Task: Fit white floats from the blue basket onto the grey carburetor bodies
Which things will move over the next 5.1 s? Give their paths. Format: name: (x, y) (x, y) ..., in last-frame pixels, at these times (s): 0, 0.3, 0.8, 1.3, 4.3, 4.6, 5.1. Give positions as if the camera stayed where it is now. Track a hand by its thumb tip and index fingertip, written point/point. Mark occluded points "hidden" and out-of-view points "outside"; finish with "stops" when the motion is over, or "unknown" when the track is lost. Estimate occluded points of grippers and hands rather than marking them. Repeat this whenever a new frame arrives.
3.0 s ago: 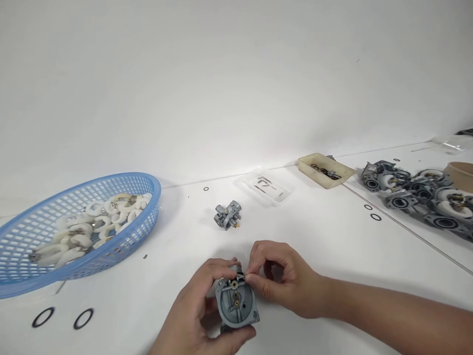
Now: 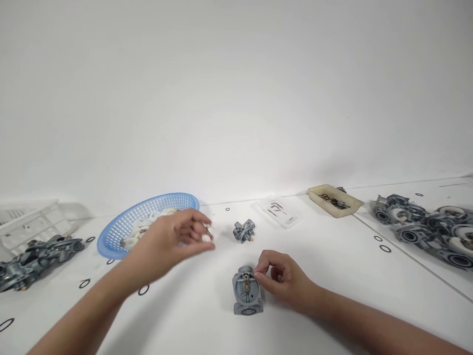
white horseshoe float: (202, 235) (241, 286) (243, 290) (243, 296) (240, 293) (241, 282) (242, 284)
left hand: (212, 243)/(205, 228) (243, 302)/(241, 277) (241, 302)/(241, 284) (236, 308)/(241, 289) (247, 304)/(244, 270) (242, 290)/(244, 265) (243, 291)/(247, 271)
right hand: (252, 275)/(259, 279) (253, 275)/(259, 278) (252, 277)/(257, 272) (260, 280)/(257, 260) (254, 297)/(257, 279) (258, 272)/(258, 267) (252, 278)/(253, 273)

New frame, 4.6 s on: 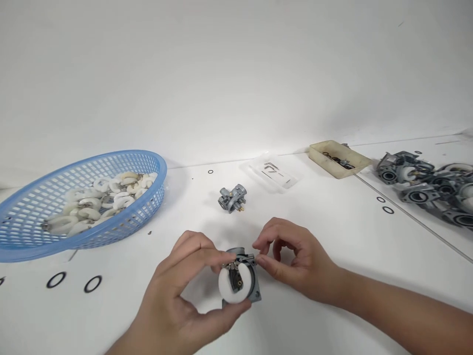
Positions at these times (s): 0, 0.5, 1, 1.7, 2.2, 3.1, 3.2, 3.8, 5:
left hand: (236, 287)/(239, 261) (237, 288)/(242, 265) (240, 292)/(240, 263) (243, 292)/(244, 263) (245, 297)/(244, 262) (246, 299)/(243, 265) (246, 300)/(244, 264) (243, 297)/(244, 263) (248, 299)/(243, 265)
right hand: (258, 261)/(257, 253) (250, 270)/(250, 261) (249, 263)/(251, 263) (249, 264)/(252, 264) (250, 264)/(255, 267) stops

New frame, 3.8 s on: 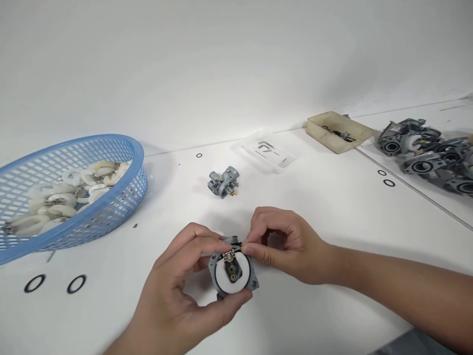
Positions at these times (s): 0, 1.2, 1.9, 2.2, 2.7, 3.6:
left hand: (237, 285)/(236, 253) (243, 287)/(235, 254) (243, 287)/(237, 253) (242, 285)/(234, 248) (232, 285)/(227, 257) (235, 292)/(227, 259)

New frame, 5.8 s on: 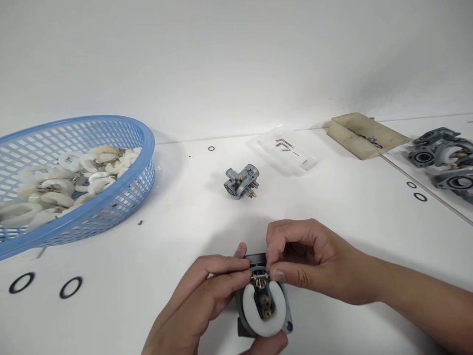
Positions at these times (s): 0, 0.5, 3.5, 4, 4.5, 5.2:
right hand: (270, 285)/(272, 274) (272, 289)/(275, 276) outside outside (322, 273)/(319, 221) (227, 186)/(236, 182)

